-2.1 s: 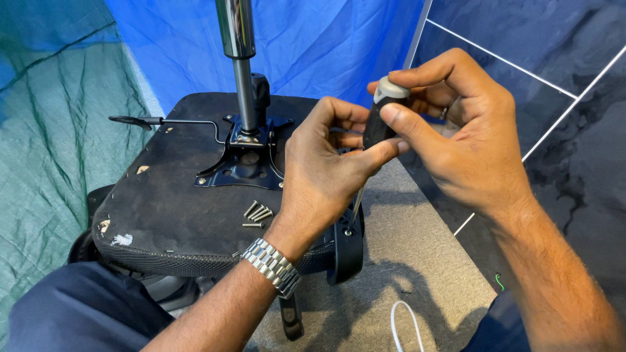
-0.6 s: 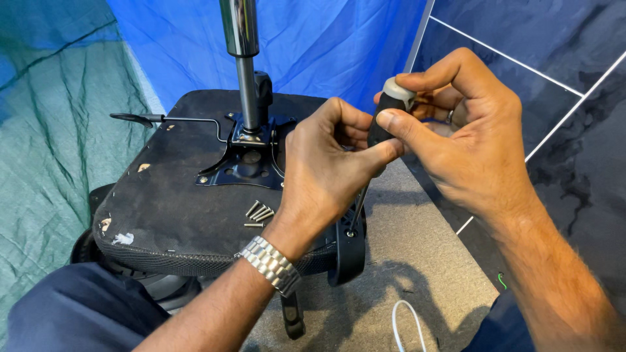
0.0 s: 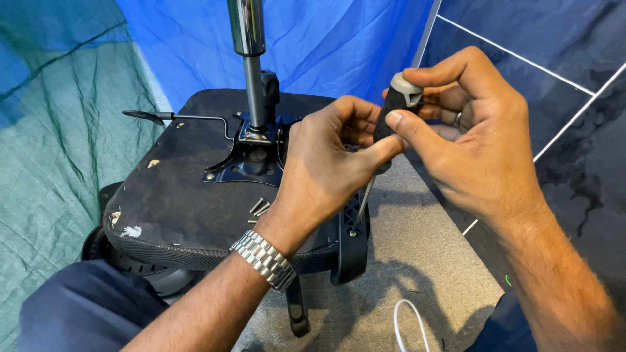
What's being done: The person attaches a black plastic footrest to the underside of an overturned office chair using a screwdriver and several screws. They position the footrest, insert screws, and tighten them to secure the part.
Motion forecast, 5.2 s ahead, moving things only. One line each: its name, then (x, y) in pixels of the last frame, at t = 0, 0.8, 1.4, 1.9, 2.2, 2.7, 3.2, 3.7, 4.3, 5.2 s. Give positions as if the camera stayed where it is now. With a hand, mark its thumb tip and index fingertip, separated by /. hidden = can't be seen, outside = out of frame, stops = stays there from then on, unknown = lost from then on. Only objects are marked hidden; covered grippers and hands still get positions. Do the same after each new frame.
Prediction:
black and grey screwdriver: (387, 137) (393, 148) (390, 151) (386, 144) (379, 140) (311, 181) (289, 198) (299, 182) (374, 163) (383, 179)
silver screw: hidden hidden hidden hidden hidden hidden (258, 207) (265, 197) (338, 169) (356, 183)
left hand: (404, 145)/(382, 125) (403, 153)/(407, 130) (405, 158)/(398, 137) (389, 155)/(390, 132) (337, 180)/(341, 158) (242, 205)/(241, 191) (248, 212)/(248, 200) (257, 204)/(259, 196) (331, 175)/(330, 165) (348, 183)/(349, 181)
right hand: (395, 117)/(414, 86) (384, 111)/(421, 91) (384, 108)/(416, 99) (384, 136)/(411, 85) (370, 139)/(424, 46) (282, 158)/(294, 165) (266, 208)/(274, 209) (272, 194)/(275, 192) (345, 165)/(348, 165) (360, 179)/(373, 184)

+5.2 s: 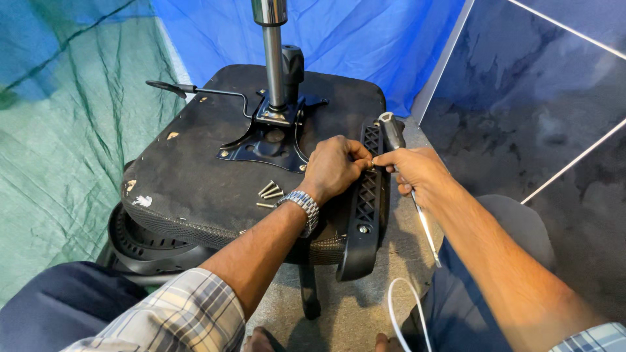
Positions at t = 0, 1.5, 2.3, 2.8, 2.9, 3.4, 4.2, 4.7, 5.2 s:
black and grey screwdriver: (402, 159) (399, 169) (424, 78) (430, 73) (429, 72) (425, 76) (419, 76) (420, 75) (405, 77)
left hand: (365, 162)/(366, 160) (373, 175)/(358, 133) (366, 158)/(353, 145) (366, 165)/(349, 157) (364, 164)/(351, 156) (351, 151)/(353, 143) (386, 107)/(392, 87) (416, 98)/(411, 68) (419, 85)/(397, 68)
right hand: (377, 159)/(390, 165) (374, 162)/(378, 169) (412, 73)/(423, 67) (418, 71)/(433, 54) (419, 68)/(446, 43) (414, 77)/outside (411, 75)/(471, 2) (412, 73)/outside (420, 44)/(429, 4)

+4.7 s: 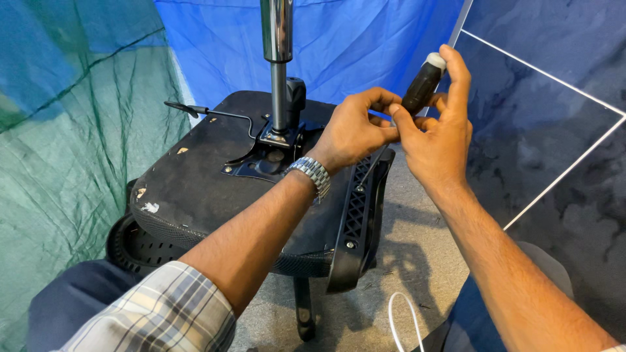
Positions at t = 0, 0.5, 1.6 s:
black and grey screwdriver: (407, 110) (394, 112) (396, 110)
left hand: (404, 130)/(400, 104) (406, 120)/(387, 104) (404, 121)/(391, 101)
right hand: (400, 108)/(446, 51) (406, 85)/(413, 54) (405, 86)/(414, 54)

